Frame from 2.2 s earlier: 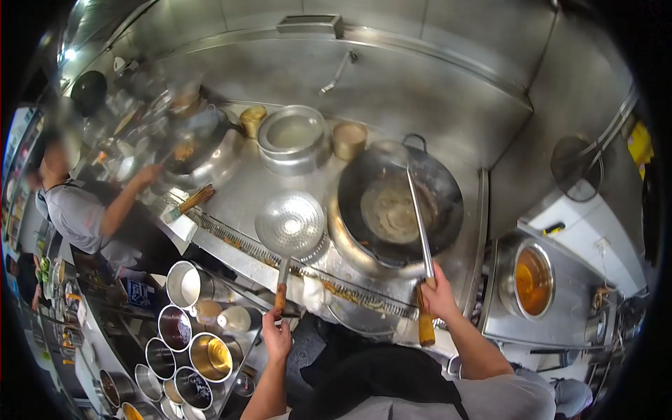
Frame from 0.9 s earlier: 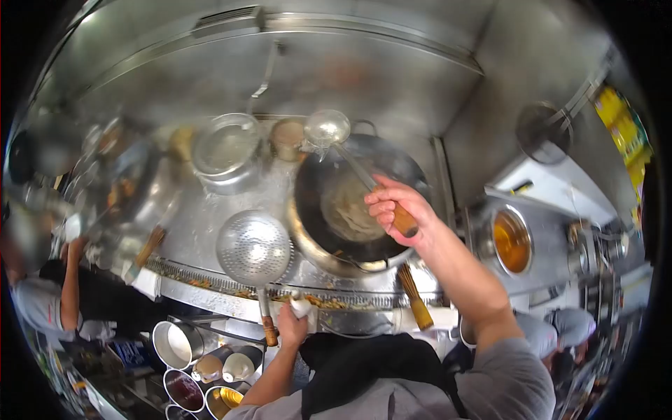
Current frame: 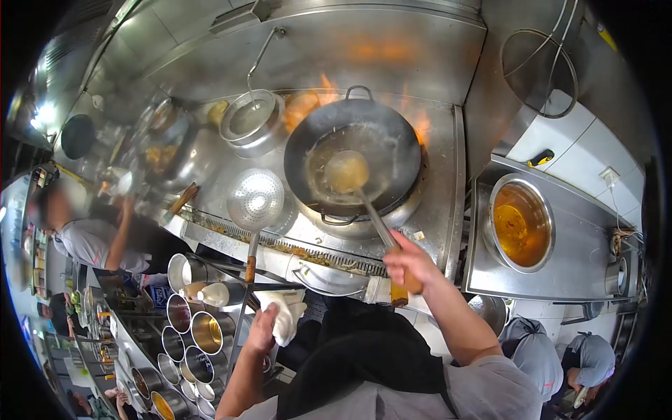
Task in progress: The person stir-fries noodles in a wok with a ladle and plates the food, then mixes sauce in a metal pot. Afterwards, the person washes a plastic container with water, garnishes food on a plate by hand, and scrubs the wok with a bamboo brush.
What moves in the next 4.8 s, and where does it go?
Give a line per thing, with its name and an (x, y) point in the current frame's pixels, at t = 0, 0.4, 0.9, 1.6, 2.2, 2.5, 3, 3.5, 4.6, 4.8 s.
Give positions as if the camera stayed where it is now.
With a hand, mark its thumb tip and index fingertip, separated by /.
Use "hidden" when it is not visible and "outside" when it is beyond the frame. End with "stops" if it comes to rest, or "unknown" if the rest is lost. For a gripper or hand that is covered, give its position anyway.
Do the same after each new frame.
black two-handled wok: (353, 157) (353, 157) (353, 157) (345, 158) (329, 156) stops
long metal ladle: (376, 220) (441, 191) (435, 272) stops
bamboo wok brush: (398, 281) (398, 281) (398, 281) (410, 265) (315, 149) (315, 199) (314, 167) (337, 138) (352, 194) (373, 139)
white cloth: (282, 313) (274, 319) (254, 299) (333, 221) (271, 271) (241, 293) (291, 206) (285, 199) (278, 192) (278, 193)
left hand: (272, 303)/(286, 304) (269, 309)/(281, 309) (247, 284)/(261, 288) (331, 213)/(328, 214) (268, 265)/(272, 264) (234, 288)/(245, 286) (295, 200)/(280, 201) (290, 200)/(277, 200) (285, 195)/(271, 191) (285, 195)/(271, 191)
right hand: (392, 256)/(391, 227) (427, 270)/(441, 236) (419, 320)/(434, 299) (412, 291)/(412, 273) (319, 163)/(326, 153) (331, 205)/(329, 192) (325, 182)/(330, 170) (345, 155)/(350, 142) (363, 201)/(364, 189) (379, 152)/(379, 141)

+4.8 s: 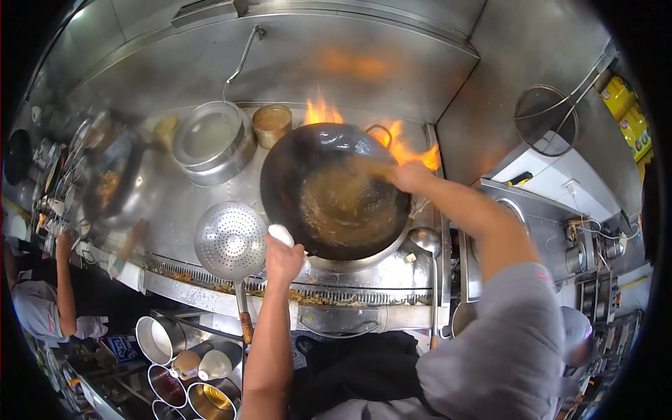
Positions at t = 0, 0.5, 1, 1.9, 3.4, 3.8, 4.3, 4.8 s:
bamboo wok brush: (378, 169) (320, 156) (334, 167) (335, 146) (330, 213) (335, 171) (342, 155) (396, 204)
right hand: (388, 184)/(384, 171) (318, 181)/(325, 166) (342, 185)/(344, 173) (334, 177)/(339, 159) (351, 231)/(346, 207) (348, 185)/(352, 182) (354, 176)/(355, 169) (405, 205)/(399, 194)

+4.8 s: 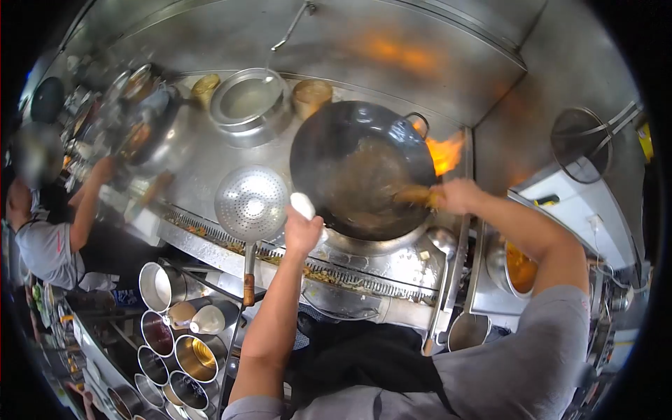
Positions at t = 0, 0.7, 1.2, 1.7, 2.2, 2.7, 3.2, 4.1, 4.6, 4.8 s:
bamboo wok brush: (420, 195) (386, 227) (384, 223) (373, 218) (366, 208) (338, 164) (391, 221) (332, 158) (380, 224) (400, 134)
right hand: (429, 197)/(425, 186) (397, 221)/(394, 209) (396, 224)/(395, 211) (392, 224)/(391, 209) (386, 220)/(385, 204) (359, 183)/(361, 164) (402, 221)/(401, 206) (354, 181)/(357, 160) (400, 229)/(398, 214) (407, 162)/(411, 148)

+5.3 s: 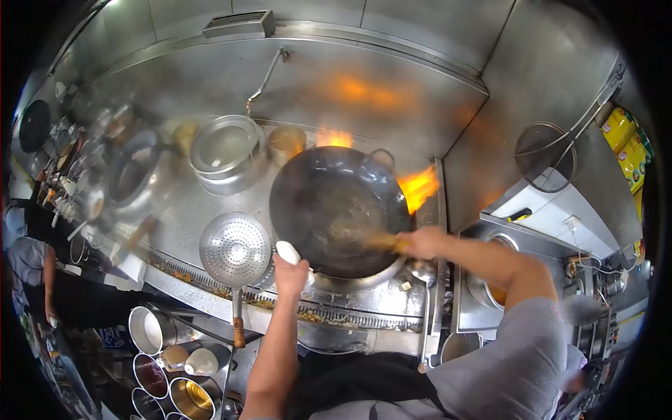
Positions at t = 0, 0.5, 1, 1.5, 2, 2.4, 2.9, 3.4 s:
black two-handled wok: (340, 212) (340, 219) (345, 247) (371, 243) (401, 250) (338, 226) (340, 214) (339, 217)
bamboo wok brush: (386, 243) (334, 249) (430, 298) (431, 290) (410, 286) (474, 209) (346, 183) (425, 141)
white cloth: (289, 254) (288, 260) (263, 253) (299, 234) (310, 289) (271, 254) (324, 278) (324, 278)
left hand: (305, 256)/(287, 252) (301, 270)/(285, 263) (275, 270)/(261, 255) (308, 251)/(289, 225) (314, 301)/(305, 262) (290, 265)/(277, 253) (339, 277)/(331, 278) (337, 278)/(328, 276)
right hand: (401, 246)/(394, 232) (354, 256)/(351, 239) (436, 311)/(437, 300) (430, 306)/(439, 292) (413, 291)/(411, 285) (469, 223)/(468, 217) (338, 199)/(349, 188) (417, 164)/(429, 154)

